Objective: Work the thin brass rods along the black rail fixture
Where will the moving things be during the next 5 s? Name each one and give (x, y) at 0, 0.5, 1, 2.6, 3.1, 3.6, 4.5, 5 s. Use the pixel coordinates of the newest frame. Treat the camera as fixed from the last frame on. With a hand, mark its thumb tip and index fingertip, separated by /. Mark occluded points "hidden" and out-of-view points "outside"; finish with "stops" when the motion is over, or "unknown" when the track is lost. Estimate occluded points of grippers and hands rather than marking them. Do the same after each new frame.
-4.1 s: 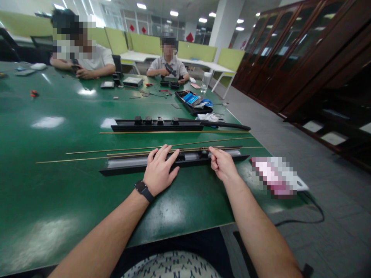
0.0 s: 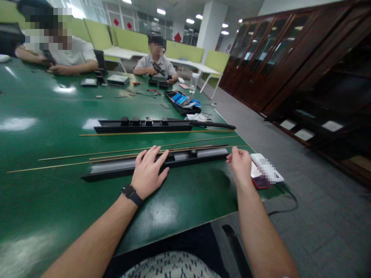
right hand: (233, 146)/(234, 151) (257, 150)/(251, 154) (255, 149)/(249, 155) (250, 150)/(247, 155) (248, 150)/(246, 155) (235, 148)/(232, 154) (203, 145)/(206, 151) (203, 144)/(204, 149)

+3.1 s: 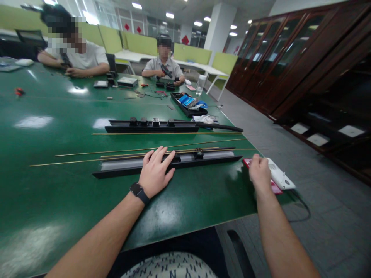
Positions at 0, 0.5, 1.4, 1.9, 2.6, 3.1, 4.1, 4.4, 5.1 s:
long thin brass rod: (156, 154) (156, 154) (157, 154) (159, 155) (164, 154) (164, 154) (173, 153) (173, 153) (176, 153)
right hand: (257, 154)/(254, 159) (243, 151)/(239, 157) (209, 147)/(212, 153) (209, 146)/(210, 151) (212, 146)/(211, 151) (208, 147)/(209, 152) (212, 146)/(213, 152) stops

